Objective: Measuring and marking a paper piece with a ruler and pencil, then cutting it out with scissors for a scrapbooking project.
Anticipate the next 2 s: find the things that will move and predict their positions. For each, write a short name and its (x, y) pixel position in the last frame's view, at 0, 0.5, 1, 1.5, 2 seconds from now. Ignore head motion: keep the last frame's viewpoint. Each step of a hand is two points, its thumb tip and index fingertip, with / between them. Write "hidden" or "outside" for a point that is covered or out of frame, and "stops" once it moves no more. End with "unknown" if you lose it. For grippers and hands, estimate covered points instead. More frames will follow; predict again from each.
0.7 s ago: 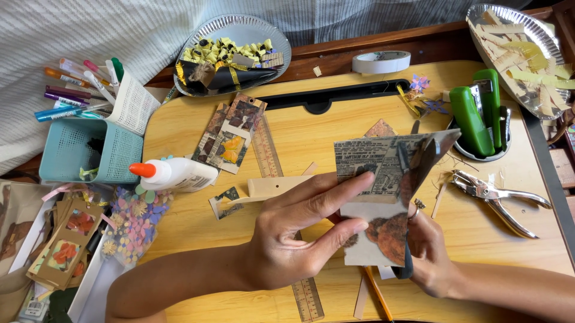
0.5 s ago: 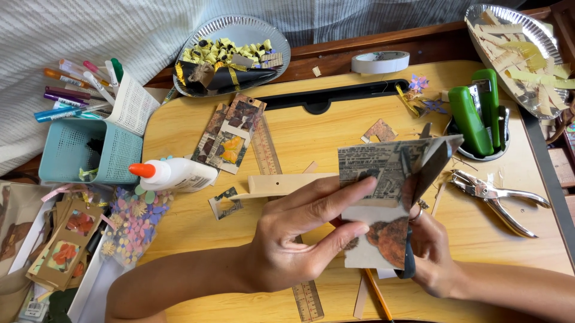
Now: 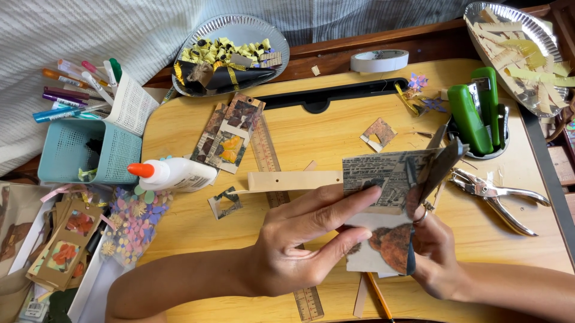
black-handled scissors: (417, 220) (416, 217) (468, 113) (421, 138) (478, 166)
small rectangular printed paper piece: (377, 212) (374, 208) (331, 192) (318, 192) (343, 156)
large patterned scrapbook sheet: (440, 169) (437, 161) (315, 132) stops
left hand: (366, 228)/(371, 194) (364, 227)/(369, 190) (319, 185)/(338, 173) (313, 180)/(332, 171) (309, 130)/(333, 189)
right hand: (393, 251)/(387, 211) (389, 249)/(386, 211) (423, 155)/(416, 148) (373, 191)/(381, 178) (409, 162)/(430, 164)

